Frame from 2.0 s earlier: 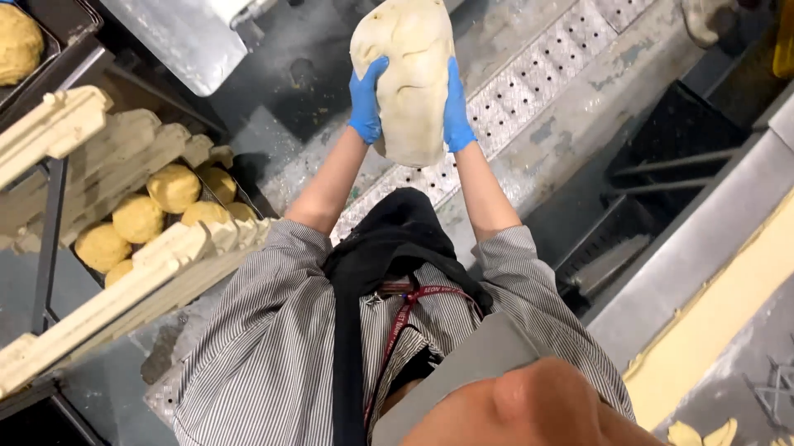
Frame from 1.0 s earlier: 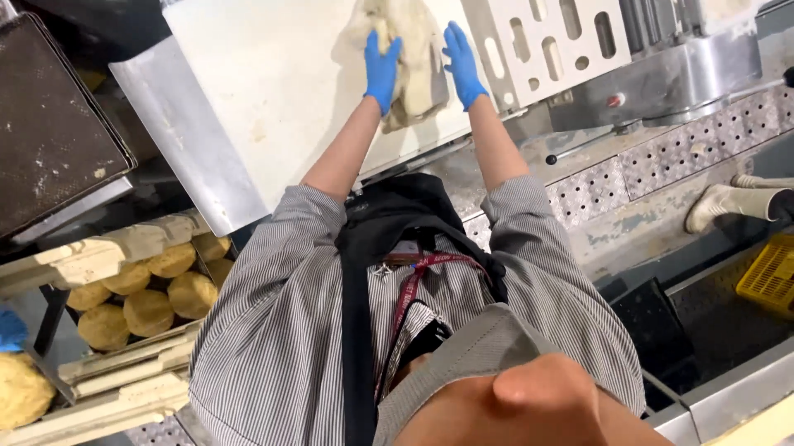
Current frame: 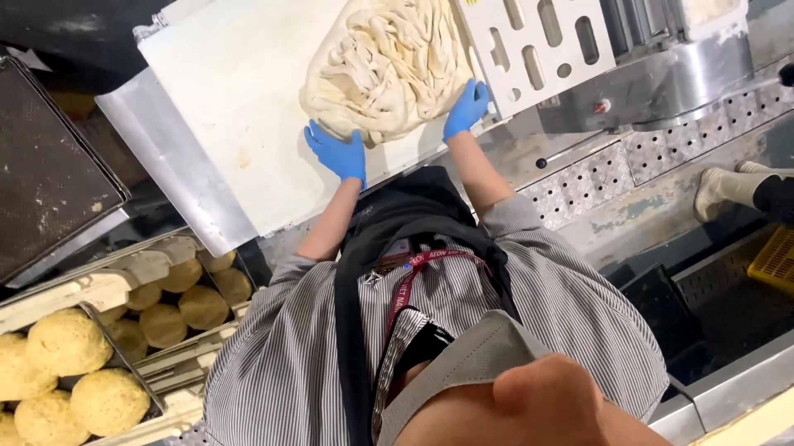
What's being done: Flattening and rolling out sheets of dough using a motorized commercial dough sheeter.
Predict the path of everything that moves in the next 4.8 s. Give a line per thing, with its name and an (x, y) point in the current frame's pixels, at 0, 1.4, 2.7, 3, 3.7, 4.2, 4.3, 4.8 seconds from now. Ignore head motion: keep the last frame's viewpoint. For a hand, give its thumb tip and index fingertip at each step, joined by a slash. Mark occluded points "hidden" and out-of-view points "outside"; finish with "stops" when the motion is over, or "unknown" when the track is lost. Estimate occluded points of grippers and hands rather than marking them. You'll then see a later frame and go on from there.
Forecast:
pale dough: (387, 68) (376, 195) stops
thickness lever with large black knob: (787, 74) outside (509, 298) (509, 298) (509, 298) (509, 298) (509, 298) (532, 290)
metal control bar with small black ball ends: (604, 134) (604, 134) (508, 165) (507, 173) (509, 178) (519, 180) stops
left hand: (361, 129)/(311, 121) (450, 59)/(441, 65) unknown
right hand: (471, 77)/(475, 75) (792, 20)/(760, 23) (568, 159)/(575, 114) (564, 157)/(576, 119) (568, 156)/(581, 119) (575, 158)/(587, 122) (575, 157)/(588, 121) (571, 156)/(577, 126)

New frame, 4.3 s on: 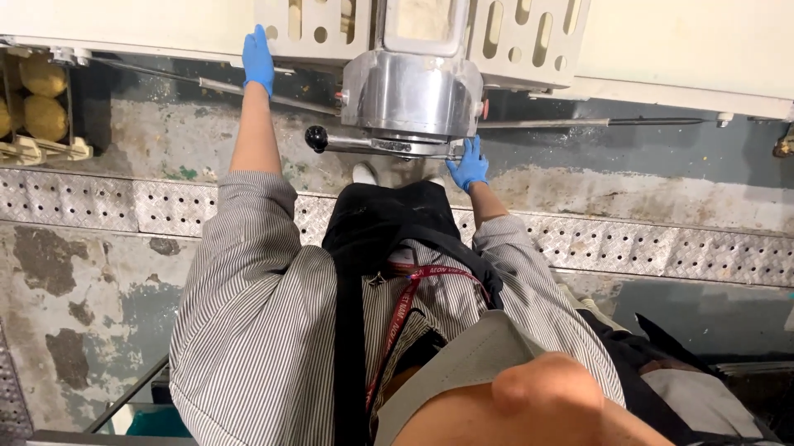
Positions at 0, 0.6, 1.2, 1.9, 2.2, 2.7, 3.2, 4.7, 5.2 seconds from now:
thickness lever with large black knob: (316, 138) (336, 131) (443, 149) (393, 139) (388, 139) (385, 139) (434, 145) (444, 148) (467, 154)
metal control bar with small black ball ends: (393, 154) (394, 149) (404, 150) (410, 147) (410, 148) (410, 148) (391, 147) stops
left hand: (261, 26)/(264, 34) (299, 102)/(306, 117) (401, 152)/(414, 108) (414, 135)/(439, 113) (413, 133)/(440, 112) (415, 130)/(440, 117) (445, 154)/(460, 139) (453, 152)/(469, 140) (458, 151)/(461, 145)
right hand: (445, 161)/(468, 137) (443, 159)/(459, 138) (457, 161)/(466, 156) (463, 157)/(467, 152) (462, 157)/(468, 152) (464, 156)/(469, 152) (446, 157)/(462, 136) (445, 159)/(461, 139) (445, 161)/(458, 142)

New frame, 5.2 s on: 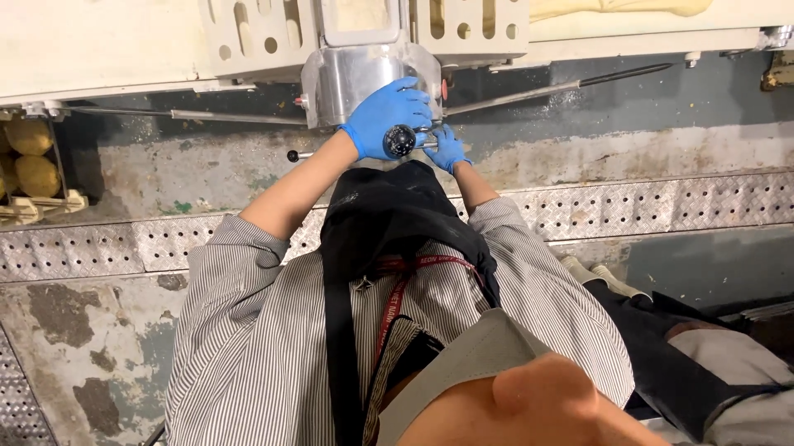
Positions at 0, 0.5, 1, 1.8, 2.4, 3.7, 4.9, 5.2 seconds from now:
thickness lever with large black knob: (398, 141) (413, 137) (405, 137) (384, 127) (366, 112) (360, 110) (379, 72) (380, 72)
metal control bar with small black ball ends: (367, 150) (378, 148) (376, 145) (368, 144) (360, 138) (356, 136) (351, 125) (351, 122)
left hand: (422, 138)/(425, 131) (426, 133)/(426, 128) (406, 141)/(418, 127) (393, 132)/(406, 119) (372, 120)/(386, 110) (368, 114)/(376, 110) (386, 90)/(379, 66) (387, 84)/(380, 67)
right hand: (423, 150)/(433, 129) (440, 152)/(450, 147) (437, 148)/(449, 143) (433, 150)/(443, 145) (427, 139)/(434, 134) (421, 143)/(428, 135) (413, 140)/(413, 108) (416, 138)/(415, 106)

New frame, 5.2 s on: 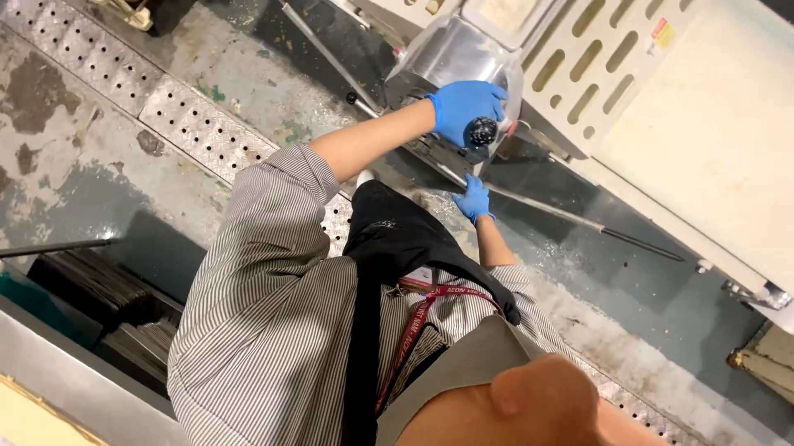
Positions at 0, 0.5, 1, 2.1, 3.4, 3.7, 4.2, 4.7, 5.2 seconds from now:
thickness lever with large black knob: (480, 133) (490, 130) (499, 132) (510, 142) (517, 138) stops
metal control bar with small black ball ends: (412, 145) (429, 139) (443, 139) (505, 160) (514, 152) (512, 151) (516, 146) (515, 143) (512, 137)
left hand: (478, 144)/(483, 129) (487, 143)/(487, 131) (480, 143)/(494, 136) (489, 147)/(502, 145) (499, 150)/(508, 142) stops
right hand: (451, 195)/(468, 172) (455, 193)/(471, 170) (458, 195)/(473, 173) (472, 195)/(481, 196) (487, 195)/(488, 190) stops

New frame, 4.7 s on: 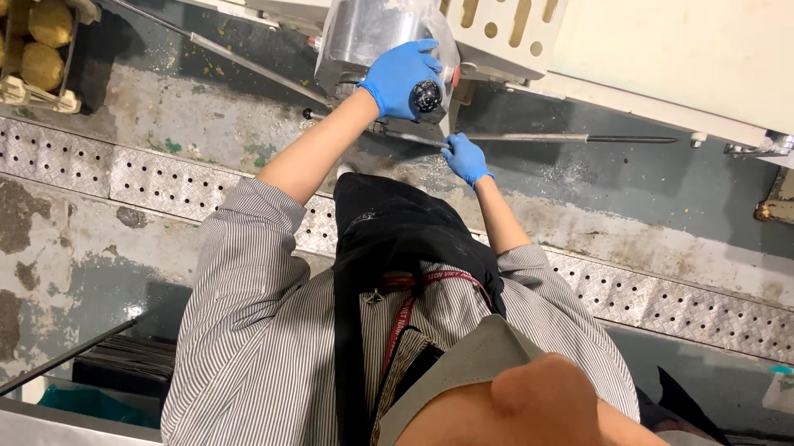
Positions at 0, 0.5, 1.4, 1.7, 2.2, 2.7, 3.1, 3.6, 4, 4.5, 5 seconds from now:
pale dough: (697, 48) (697, 48) (697, 48) (697, 48) (697, 48) (697, 48) (697, 48) (697, 48) outside outside outside
thickness lever with large black knob: (426, 97) (424, 97) (444, 129) (438, 141) (254, 147) stops
metal control bar with small black ball ends: (380, 130) (369, 128) (378, 134) (292, 138) (292, 138) (292, 138) (292, 138) (292, 138) (292, 138) (292, 138) (309, 150)
left hand: (424, 109)/(434, 91) (427, 106)/(432, 92) (445, 139)/(444, 124) (427, 147)/(447, 137) (444, 55)/(443, 50) (457, 86)/(452, 57) (491, 112)/(486, 73) (498, 94)/(492, 67) (544, 86)/(540, 81) (431, 59)/(411, 50) (353, 151)/(362, 153)
right hand: (442, 149)/(446, 144) (443, 146)/(445, 141) (433, 167)/(441, 148) (516, 176)/(513, 174) (551, 194)/(540, 205) (542, 100)/(582, 75) (544, 81)/(582, 48) (556, 59)/(582, 22) (570, 28)/(590, 10) outside (589, 60)/(619, 12)

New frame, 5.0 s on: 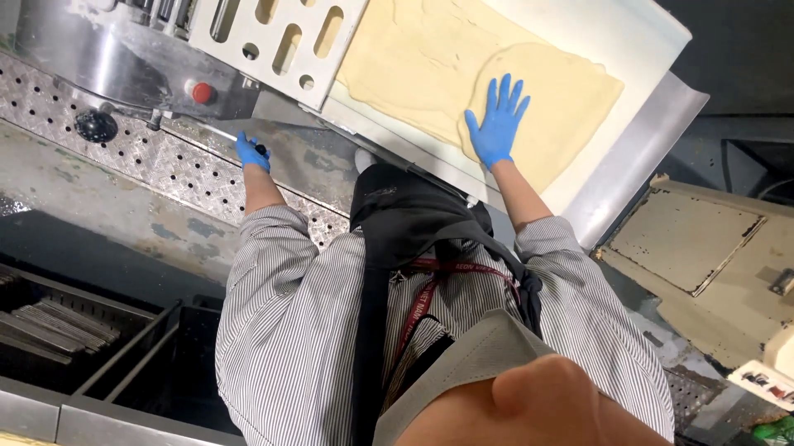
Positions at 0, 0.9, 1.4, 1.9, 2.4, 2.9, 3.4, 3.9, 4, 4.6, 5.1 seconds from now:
pale dough: (478, 81) (483, 95) (528, 125) (538, 157) (521, 170) (526, 172) (510, 124) (487, 57) (482, 51) stops
thickness lever with large black knob: (96, 125) (96, 125) (96, 125) (96, 125) (96, 125) (96, 125) (96, 125) (96, 125) (96, 125) (45, 61) (9, 15)
metal control bar with small black ball ends: (165, 115) (162, 131) stops
left hand: (238, 124)/(250, 129) (345, 17)/(319, 27) (529, 135)/(515, 134) unknown
right hand: (465, 112)/(494, 78) (484, 112)/(507, 86) (530, 154)/(528, 136) (518, 186)/(527, 174) (541, 222)/(554, 220) (532, 203)/(549, 201) unknown

